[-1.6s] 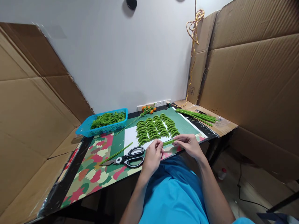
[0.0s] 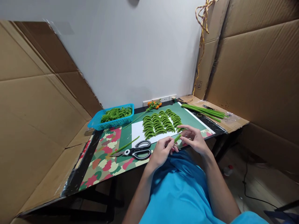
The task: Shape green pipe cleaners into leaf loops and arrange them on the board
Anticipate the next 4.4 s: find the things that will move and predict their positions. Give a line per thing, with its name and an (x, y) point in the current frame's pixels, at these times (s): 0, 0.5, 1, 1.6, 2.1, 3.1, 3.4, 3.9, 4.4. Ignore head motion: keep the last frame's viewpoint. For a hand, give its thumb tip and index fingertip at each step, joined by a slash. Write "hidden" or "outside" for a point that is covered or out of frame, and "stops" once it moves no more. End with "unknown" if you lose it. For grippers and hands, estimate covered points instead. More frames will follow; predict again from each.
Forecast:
short green pipe cleaner: (178, 138) (128, 140) (113, 144) (112, 134) (132, 130) (145, 138) stops
black and white scissors: (132, 152) (136, 153) (134, 153) (149, 138) (142, 151) (149, 148) (149, 149) (148, 152) (149, 152)
left hand: (176, 139)/(178, 147) (129, 143)/(127, 141) (114, 149)/(113, 147) (112, 137)/(118, 138) (134, 132)/(137, 131) (146, 141)/(150, 140) (146, 141)/(150, 142) (145, 142)/(148, 147) (142, 142)/(145, 143)
right hand: (179, 138)/(177, 128) (148, 150)/(145, 149) (146, 152)/(135, 144) (146, 150)/(142, 139) (151, 149)/(136, 162) (141, 155)/(142, 151) (141, 155)/(141, 152) (141, 164)/(140, 149) (144, 164)/(141, 151)

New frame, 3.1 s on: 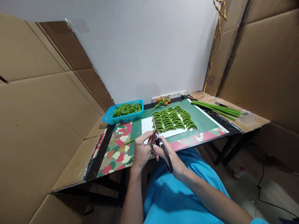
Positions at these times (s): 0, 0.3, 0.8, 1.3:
left hand: (156, 135)/(160, 134) (157, 135)/(160, 136) (155, 136)/(158, 141) (152, 136)/(155, 137)
right hand: (152, 148)/(153, 144) (152, 148)/(152, 145) (152, 157)/(151, 143) (155, 157)/(152, 145)

